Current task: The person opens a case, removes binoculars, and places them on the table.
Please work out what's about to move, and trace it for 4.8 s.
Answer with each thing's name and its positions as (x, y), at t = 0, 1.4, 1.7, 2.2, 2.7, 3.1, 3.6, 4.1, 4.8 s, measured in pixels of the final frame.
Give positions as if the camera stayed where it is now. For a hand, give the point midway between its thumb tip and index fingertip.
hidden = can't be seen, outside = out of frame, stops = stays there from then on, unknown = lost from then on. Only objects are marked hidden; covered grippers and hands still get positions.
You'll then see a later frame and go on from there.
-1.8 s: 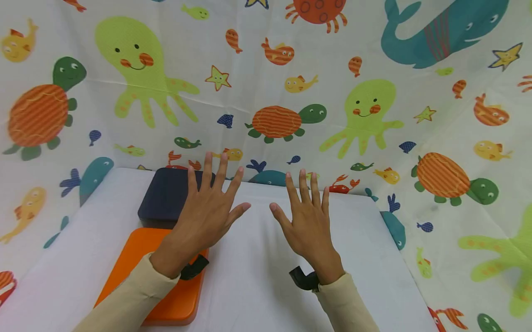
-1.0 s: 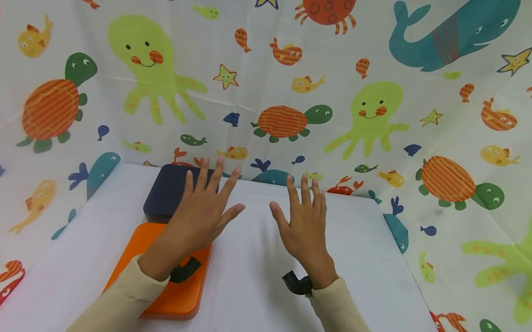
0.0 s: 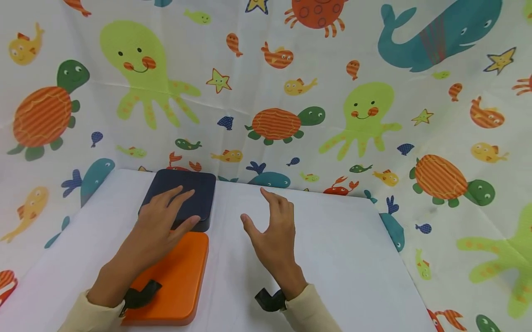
left hand: (190, 207) (140, 238) (132, 242) (128, 247) (125, 254) stops
right hand: (247, 203) (208, 236) (202, 242) (196, 253) (192, 259) stops

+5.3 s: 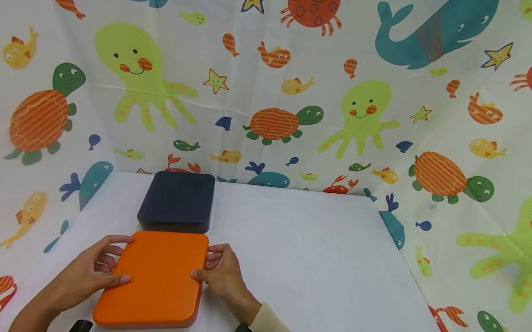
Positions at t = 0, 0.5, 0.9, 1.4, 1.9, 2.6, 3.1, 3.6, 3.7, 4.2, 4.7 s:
orange case lid: (155, 275) (155, 275) (154, 274) (152, 275) (167, 271) (206, 272) (233, 272) (252, 273) (256, 273) (268, 275) (269, 277)
left hand: (124, 254) (123, 255) (121, 256) (118, 255) (131, 252) (169, 254) (198, 254) (220, 255) (224, 256) (237, 258) (238, 261)
right hand: (193, 263) (193, 263) (193, 262) (193, 261) (209, 254) (241, 257) (265, 259) (283, 261) (286, 262) (297, 264) (296, 266)

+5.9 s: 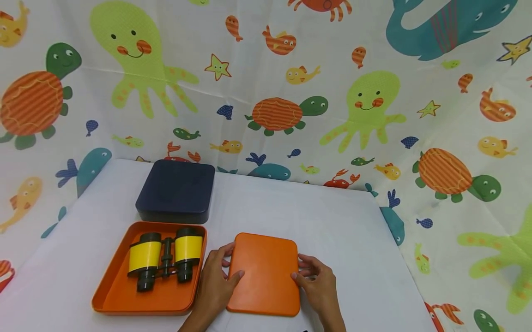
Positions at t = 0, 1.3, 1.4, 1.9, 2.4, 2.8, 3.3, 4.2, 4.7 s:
left hand: (235, 258) (225, 265) (213, 261) (157, 246) (137, 247) (140, 249) (146, 254) (147, 260) (148, 262)
right hand: (290, 265) (266, 247) (258, 247) (225, 248) (194, 249) (177, 249) (169, 252) stops

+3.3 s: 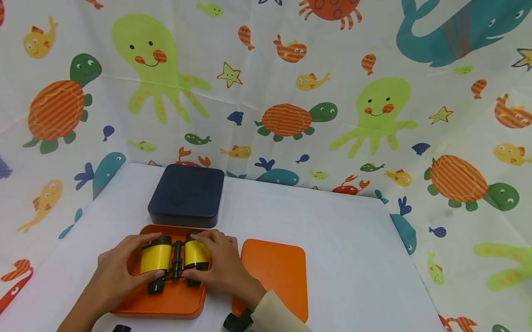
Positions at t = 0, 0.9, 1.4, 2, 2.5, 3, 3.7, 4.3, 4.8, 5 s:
yellow and black binoculars: (177, 261) (177, 263) (177, 264) (176, 264) (173, 261) (174, 258) (207, 258) (235, 260) (257, 264) (264, 266)
left hand: (158, 256) (158, 262) (159, 264) (158, 266) (155, 261) (156, 258) (190, 257) (221, 258) (242, 261) (250, 263)
right hand: (180, 254) (179, 256) (179, 258) (178, 259) (177, 255) (180, 252) (212, 254) (242, 256) (264, 260) (271, 263)

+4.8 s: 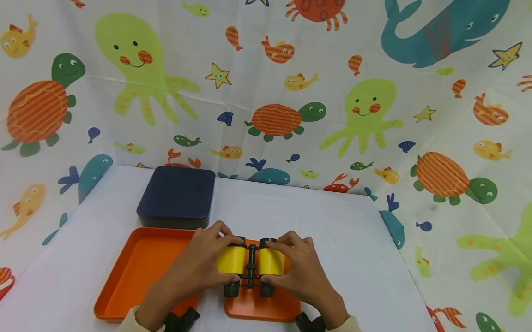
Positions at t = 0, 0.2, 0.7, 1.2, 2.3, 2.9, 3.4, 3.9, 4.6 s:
yellow and black binoculars: (251, 266) (258, 268) (275, 270) (293, 276) (326, 282) (337, 286) stops
left hand: (236, 263) (243, 265) (262, 266) (281, 271) (317, 276) (328, 280) (331, 280) (323, 272) (290, 254)
right hand: (257, 262) (265, 264) (281, 267) (298, 273) (335, 280) (345, 284) (348, 284) (339, 275) (298, 253)

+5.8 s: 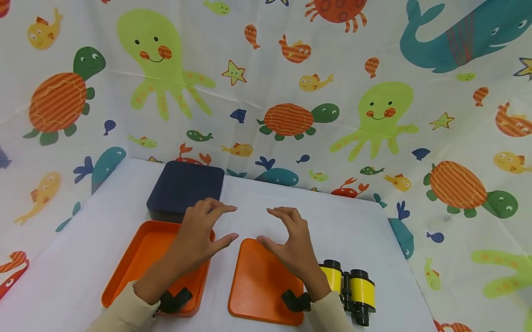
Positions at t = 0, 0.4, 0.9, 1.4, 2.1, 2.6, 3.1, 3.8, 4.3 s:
navy blue case lid: (187, 188) (187, 188) (187, 188) (187, 188) (186, 187) (187, 187) (188, 185) (192, 185) (213, 188)
left hand: (232, 224) (213, 213) (189, 193) (172, 181) (163, 176) (163, 178) (163, 178) (167, 178) (188, 181)
right hand: (257, 225) (248, 213) (238, 198) (224, 186) (212, 181) (210, 185) (210, 182) (217, 182) (236, 187)

